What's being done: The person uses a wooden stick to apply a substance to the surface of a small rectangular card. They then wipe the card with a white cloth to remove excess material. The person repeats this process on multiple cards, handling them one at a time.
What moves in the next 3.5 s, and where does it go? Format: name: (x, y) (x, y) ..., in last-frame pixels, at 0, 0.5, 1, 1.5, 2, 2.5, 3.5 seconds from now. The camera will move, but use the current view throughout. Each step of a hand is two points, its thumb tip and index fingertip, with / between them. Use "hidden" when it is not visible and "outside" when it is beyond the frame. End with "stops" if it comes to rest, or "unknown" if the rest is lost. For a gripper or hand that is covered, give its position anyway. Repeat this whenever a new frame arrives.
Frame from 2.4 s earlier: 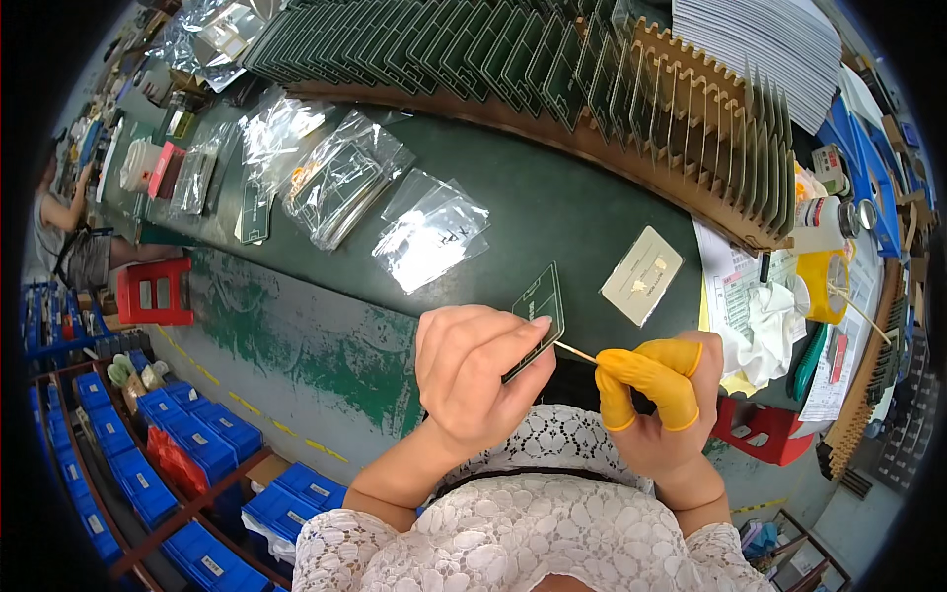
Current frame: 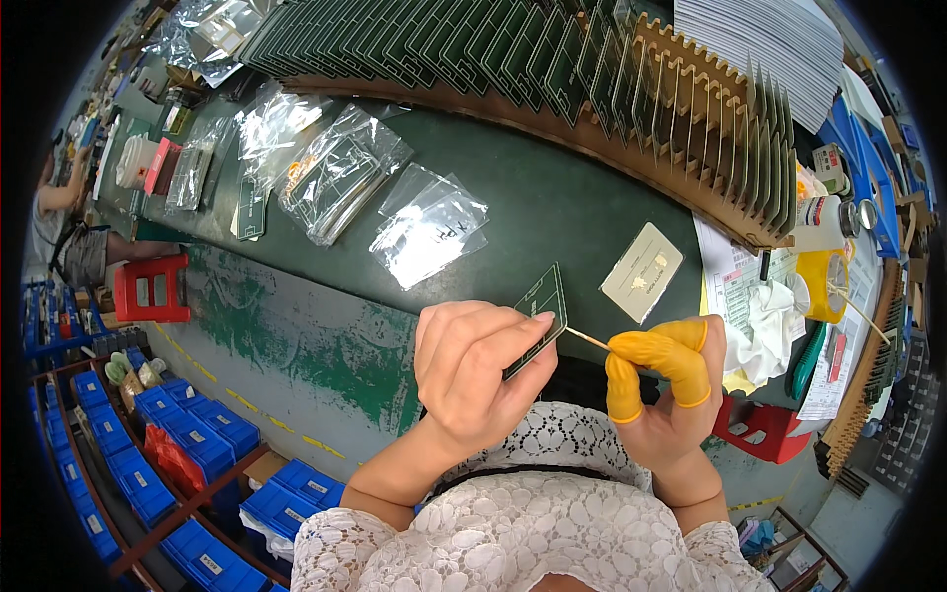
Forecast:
green and cream rectangular card: hidden (538, 318) (529, 318) (522, 305) (534, 308) (547, 320) (546, 320)
thin wooden stick: (590, 339) (589, 339) (630, 312) (651, 294) (658, 315) (597, 331) (596, 330)
right hand: (605, 358)/(623, 338) (603, 361)/(622, 340) (632, 335)/(651, 318) (668, 314)/(679, 301) (659, 333)/(678, 316) (610, 355)/(630, 337) (609, 352)/(628, 335)

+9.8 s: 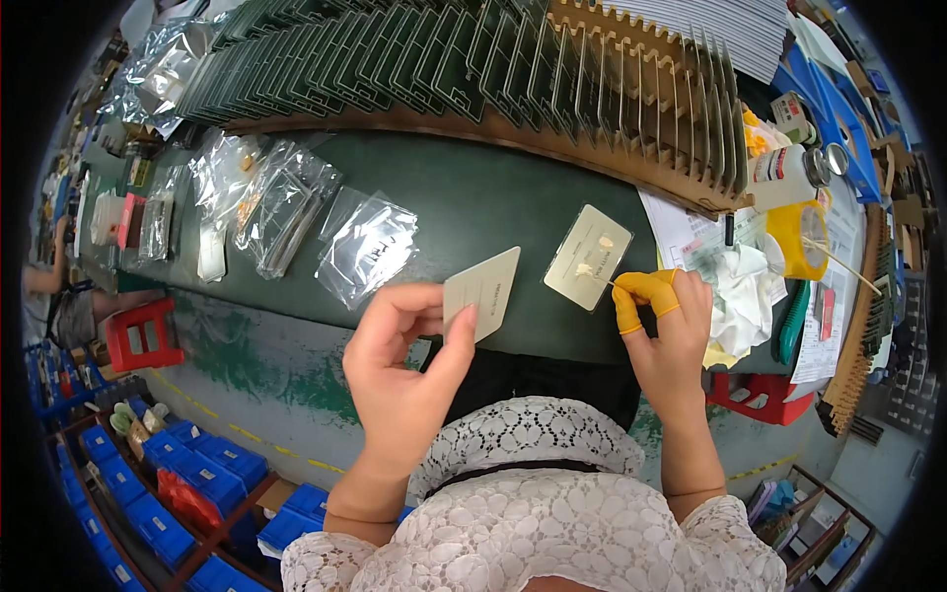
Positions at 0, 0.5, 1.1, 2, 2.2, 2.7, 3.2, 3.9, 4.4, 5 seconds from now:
green and cream rectangular card: (479, 297) (506, 305) (509, 306) (509, 308) (509, 309) (510, 309) (508, 311) (466, 294) (481, 296) (497, 303)
thin wooden stick: (605, 280) (594, 335) (539, 364) (542, 351) (535, 362) (532, 361) (531, 352) (607, 280) (609, 279) (544, 366)
left hand: (468, 314)/(449, 300) (486, 325)/(481, 323) (488, 338)/(481, 321) (492, 338)/(485, 322) (491, 336)/(481, 321) (494, 337)/(481, 325) (493, 340)/(480, 327) (454, 318)/(431, 314) (467, 323)/(450, 314) (483, 332)/(472, 317)
right hand: (621, 301)/(633, 286) (603, 348)/(622, 332) (553, 380)/(565, 361) (553, 373)/(568, 352) (551, 378)/(563, 360) (549, 377)/(560, 358) (549, 368)/(562, 349) (626, 301)/(639, 284) (627, 298)/(637, 282) (557, 380)/(574, 357)

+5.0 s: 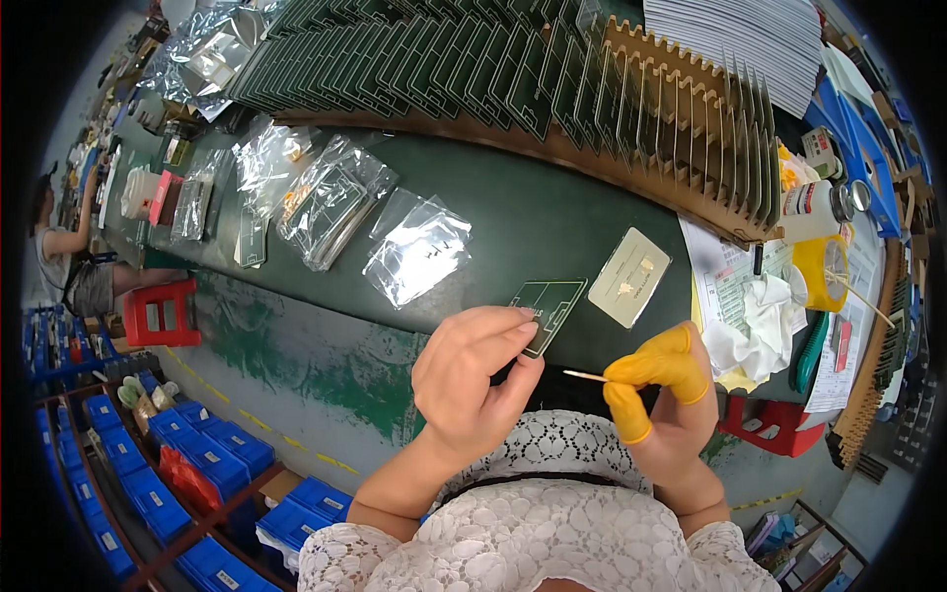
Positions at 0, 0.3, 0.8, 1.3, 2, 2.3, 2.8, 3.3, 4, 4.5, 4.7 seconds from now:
green and cream rectangular card: (546, 314) (545, 314) (544, 314) (542, 308) (538, 300) (517, 304) (529, 306) (542, 309) stops
thin wooden stick: (586, 376) (569, 368) (569, 366) (569, 365) (587, 349) (644, 301) (642, 300) (619, 347) (602, 342) (590, 338) (596, 338)

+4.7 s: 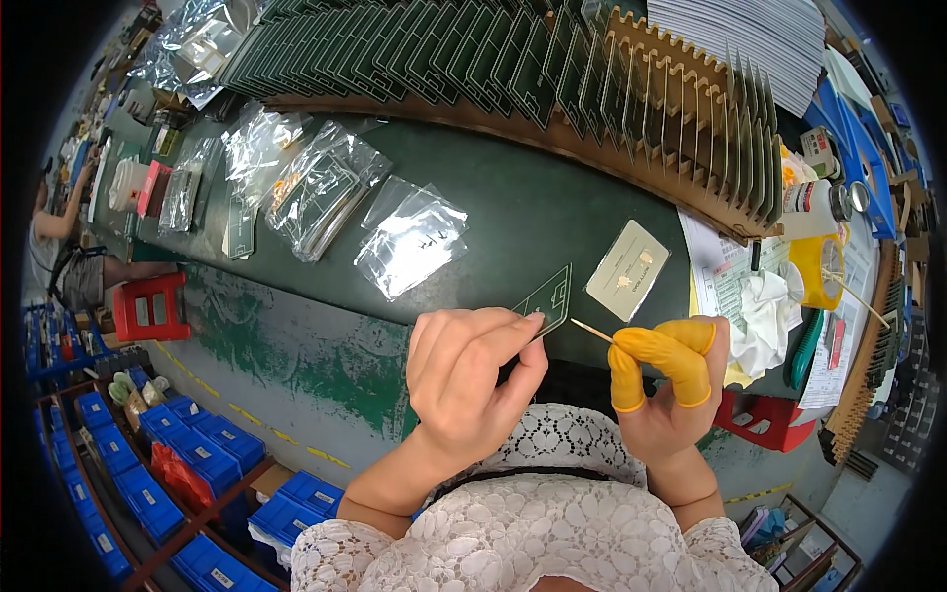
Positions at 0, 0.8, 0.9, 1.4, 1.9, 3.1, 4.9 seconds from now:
thin wooden stick: (595, 332) (587, 332) (586, 334) (584, 327) (583, 325) (639, 296) (612, 312)
left hand: (526, 332)/(533, 319) (526, 332)/(533, 319) (526, 332)/(532, 318) (526, 333)/(531, 317) (526, 333)/(531, 317) (517, 326)/(500, 294) (530, 341)/(537, 321)
right hand: (602, 355)/(624, 335) (598, 358)/(618, 335) (596, 358)/(616, 336) (595, 351)/(616, 331) (594, 349)/(614, 329) (652, 318)/(665, 303) (620, 337)/(644, 319)

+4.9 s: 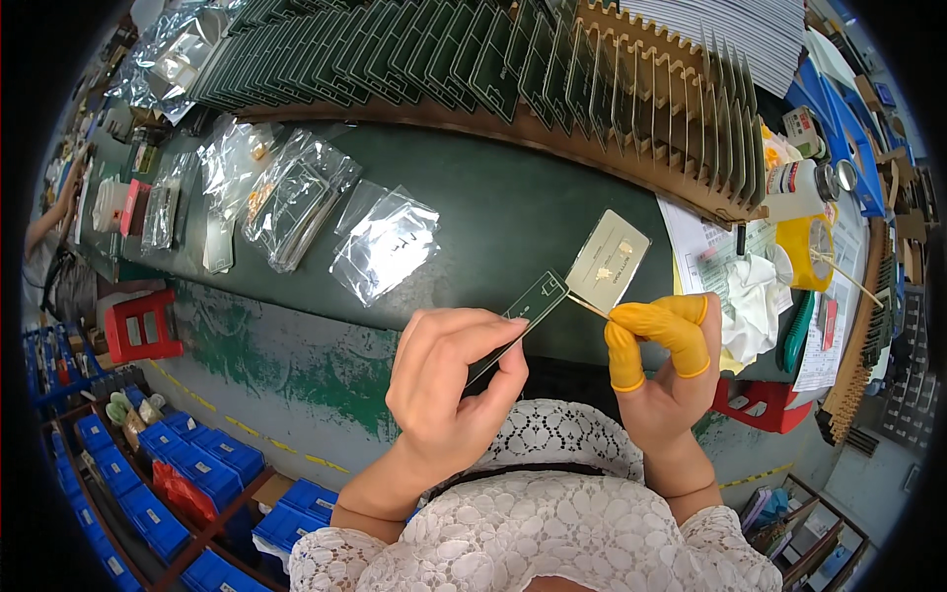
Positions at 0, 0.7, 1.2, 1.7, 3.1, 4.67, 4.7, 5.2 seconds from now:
thin wooden stick: (590, 306) (590, 307) (590, 308) hidden (586, 323) (632, 304) (626, 311) (536, 377)
left hand: (508, 341)/(511, 320) (502, 337)/(510, 326) (506, 341)/(510, 322) (506, 341)/(510, 322) (505, 331)/(487, 294) (503, 330)/(459, 303) (502, 329)/(461, 304) (510, 326)/(470, 302)

